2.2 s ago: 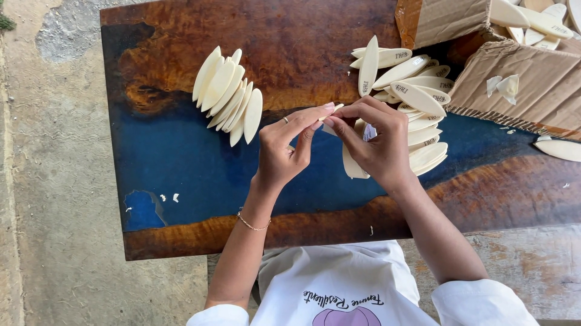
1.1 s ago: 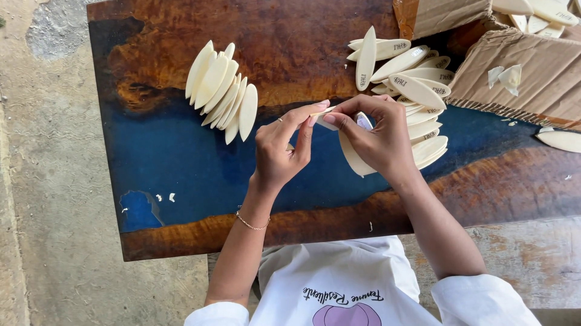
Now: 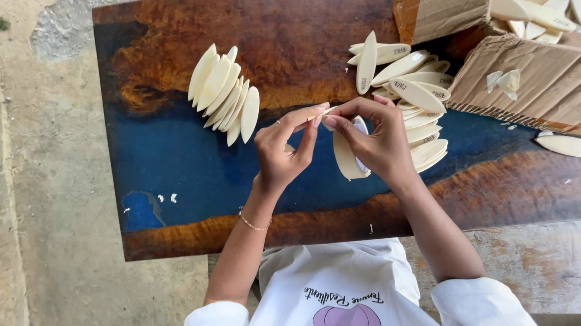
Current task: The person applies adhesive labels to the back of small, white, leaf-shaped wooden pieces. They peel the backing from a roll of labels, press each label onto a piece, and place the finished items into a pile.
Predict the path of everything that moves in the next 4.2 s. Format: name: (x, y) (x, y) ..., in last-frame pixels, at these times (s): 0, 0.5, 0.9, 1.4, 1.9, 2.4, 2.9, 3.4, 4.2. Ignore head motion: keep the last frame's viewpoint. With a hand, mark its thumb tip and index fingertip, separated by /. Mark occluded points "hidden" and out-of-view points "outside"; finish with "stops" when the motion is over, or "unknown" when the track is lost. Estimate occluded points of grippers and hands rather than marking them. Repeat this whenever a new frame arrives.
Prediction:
masking tape roll: (351, 148) (353, 147) (353, 149) (348, 147) (343, 145) stops

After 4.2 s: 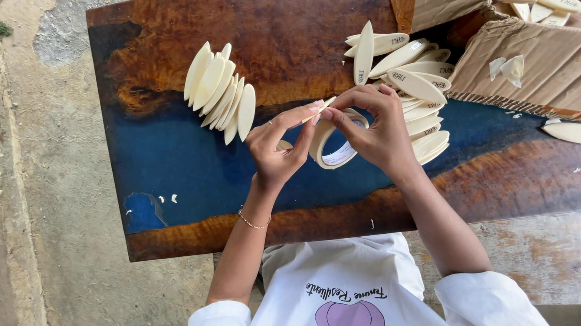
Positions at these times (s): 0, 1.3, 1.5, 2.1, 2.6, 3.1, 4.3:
masking tape roll: (339, 139) (335, 137) (334, 136) (332, 136) (332, 137) (319, 126) (347, 116)
white leaf-shaped wooden piece: (319, 110) (318, 108) (318, 108) (314, 109) (315, 109) (293, 101) (309, 106)
left hand: (320, 116)/(322, 108) (318, 114)/(319, 108) (318, 115)/(317, 109) (321, 114)/(318, 102) (325, 120)/(317, 101) (293, 101)/(287, 97) (313, 113)/(311, 112)
right hand: (322, 107)/(325, 112) (321, 107)/(328, 104) (318, 111)/(328, 79) (320, 108)/(327, 96) (320, 107)/(328, 95) (303, 132)/(326, 119) (321, 108)/(328, 100)

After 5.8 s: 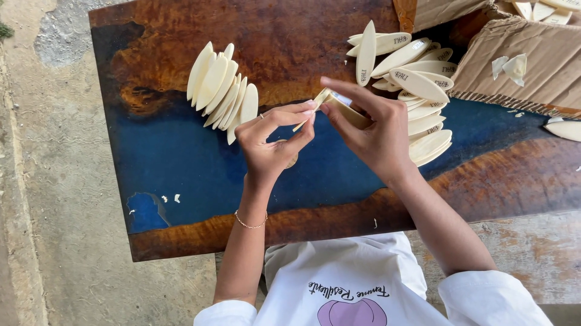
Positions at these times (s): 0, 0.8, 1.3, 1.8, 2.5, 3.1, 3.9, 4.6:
masking tape roll: (347, 110) (351, 106) (340, 118) (344, 104) (357, 97) (362, 98) (362, 100) (359, 104)
white leaf-shaped wooden piece: (311, 110) (319, 104) (315, 108) (312, 104) (321, 103) (325, 104) (320, 109) (313, 114)
left hand: (317, 115)/(314, 117) (320, 107)/(323, 101) (319, 106)/(317, 104) (314, 105)/(312, 110) (320, 110)/(316, 113) (325, 112)/(320, 119) (324, 113)/(320, 118) (317, 107)/(321, 102)
right hand: (326, 107)/(321, 86) (333, 103)/(323, 97) (327, 111)/(314, 97) (326, 107)/(331, 90) (335, 97)/(346, 90) (340, 98)/(344, 83) (340, 97)/(337, 89) (333, 106)/(328, 98)

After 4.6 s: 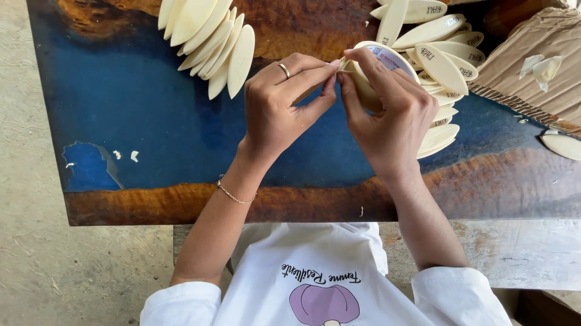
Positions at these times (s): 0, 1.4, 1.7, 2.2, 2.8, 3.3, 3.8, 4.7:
masking tape roll: (381, 76) (374, 77) (366, 82) (362, 81) (361, 79) (371, 73) (371, 69) (372, 66)
white leaf-shaped wooden piece: (325, 78) (322, 81) (323, 71) (321, 70) (318, 72) (320, 78) (315, 80) (299, 71)
left hand: (332, 69)/(341, 64) (340, 72)/(338, 63) (328, 69)/(331, 58) (329, 68)/(332, 49) (326, 65)/(326, 58) (332, 72)/(333, 61) (333, 64)/(331, 62) (311, 57)/(316, 53)
right hand: (349, 72)/(347, 61) (349, 69)/(351, 54) (342, 72)/(348, 38) (340, 70)/(348, 40) (335, 75)/(351, 64) (347, 68)/(353, 74) (343, 68)/(343, 63) (328, 71)/(326, 75)

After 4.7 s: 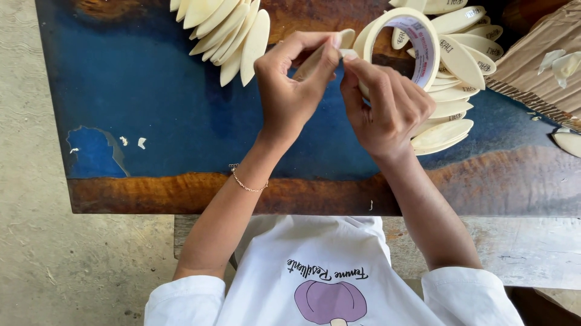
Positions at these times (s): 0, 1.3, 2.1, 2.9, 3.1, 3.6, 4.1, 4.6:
masking tape roll: (398, 54) (374, 54) (379, 53) stops
white leaf-shaped wooden piece: (321, 57) (322, 36) (368, 52) (369, 18) (371, 15) (374, 21) (362, 27) (358, 27)
left hand: (336, 42)/(340, 39) (256, 18)/(337, 2) (339, 54)/(359, 29) (342, 49)/(341, 30) (346, 49)/(343, 34) (353, 55)/(349, 47) (351, 53)/(351, 50) (349, 55)/(352, 42)
right hand: (351, 59)/(349, 63) (335, 74)/(347, 45) (415, 25)/(410, 33) (397, 36)/(398, 44) (361, 50)/(361, 52) (364, 49)/(367, 56) (359, 56)/(356, 62) (355, 60)/(354, 63)

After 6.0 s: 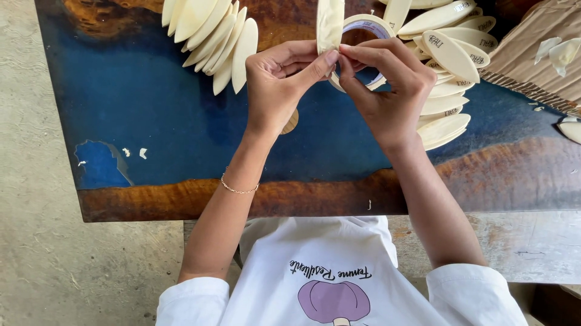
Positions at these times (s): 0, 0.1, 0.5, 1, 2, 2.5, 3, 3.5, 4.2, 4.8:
white leaf-shaped wooden piece: (330, 25) (331, 26) (334, 29) (333, 24) (365, 46) (358, 48) (355, 53) (351, 52) (343, 46) (343, 45)
left hand: (334, 58)/(333, 47) (337, 61)/(334, 46) (333, 63)/(332, 59) (318, 45)/(325, 44) (343, 66)/(348, 59) (340, 66)/(340, 66) (341, 65)/(338, 62) (338, 60)/(337, 53) (319, 63)/(315, 31) (326, 68)/(317, 35)
right hand: (341, 53)/(341, 48) (342, 53)/(342, 50) (383, 41)/(379, 44) (341, 85)/(322, 89) (361, 43)/(353, 68) (351, 47)/(352, 51) (396, 35)/(354, 56) (393, 34)/(359, 44) (361, 54)/(374, 22) (365, 52)/(374, 28)

